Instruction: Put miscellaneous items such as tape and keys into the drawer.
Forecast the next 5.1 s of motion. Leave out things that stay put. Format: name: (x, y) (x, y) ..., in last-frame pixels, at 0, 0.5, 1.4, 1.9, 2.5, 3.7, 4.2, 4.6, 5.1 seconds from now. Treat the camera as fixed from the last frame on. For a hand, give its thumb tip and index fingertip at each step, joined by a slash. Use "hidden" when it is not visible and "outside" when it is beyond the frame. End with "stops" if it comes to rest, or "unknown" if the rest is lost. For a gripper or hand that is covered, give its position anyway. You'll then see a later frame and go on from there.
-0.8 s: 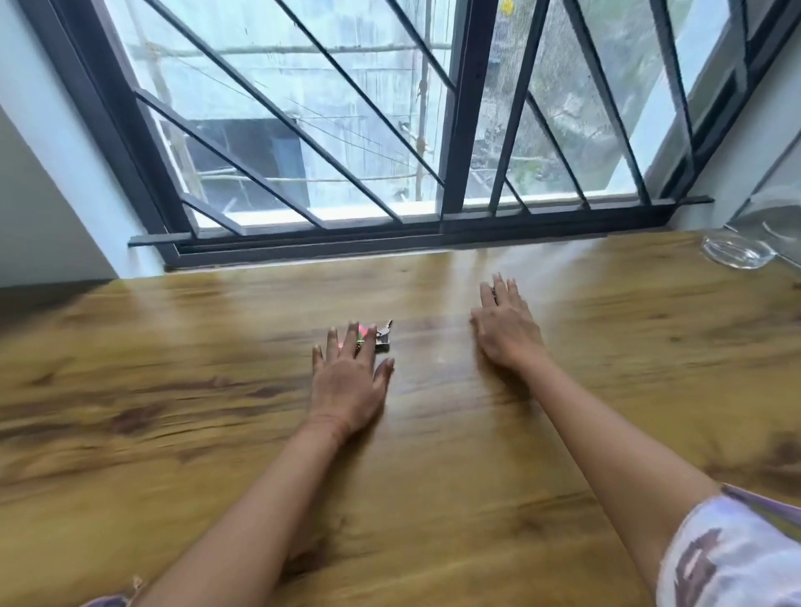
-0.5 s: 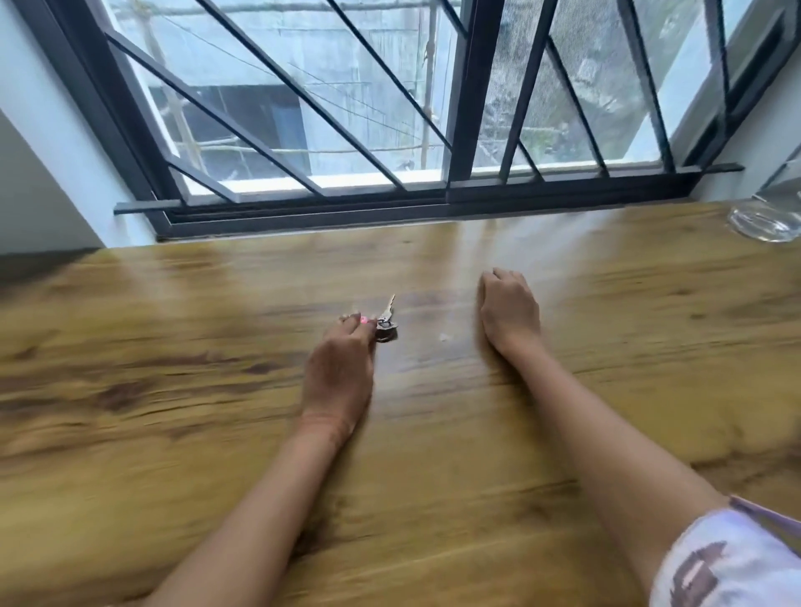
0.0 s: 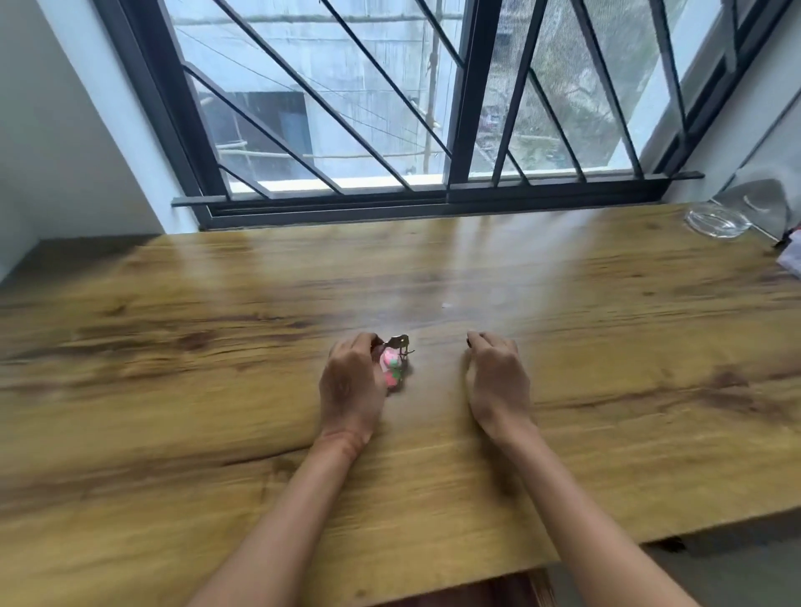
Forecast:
keys with pink strawberry keychain: (393, 359) outside outside outside outside outside outside hidden hidden
small dark hair clip: (471, 340) outside outside outside outside outside outside hidden hidden
left hand: (375, 352)/(379, 346) (202, 579)/outside outside outside outside outside outside outside outside/(69, 594)
right hand: (477, 353)/(468, 335) outside outside outside outside outside outside outside outside/(289, 541)

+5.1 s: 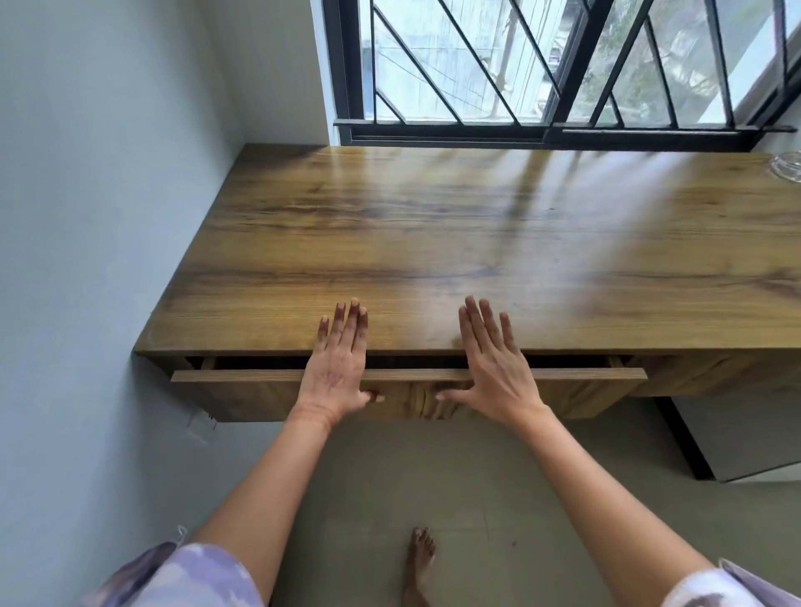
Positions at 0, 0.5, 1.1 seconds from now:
left hand: (383, 393)/(358, 304) (372, 402)/(355, 320) (347, 376)/(349, 319)
right hand: (436, 397)/(466, 307) (437, 379)/(465, 314) (437, 356)/(463, 311)

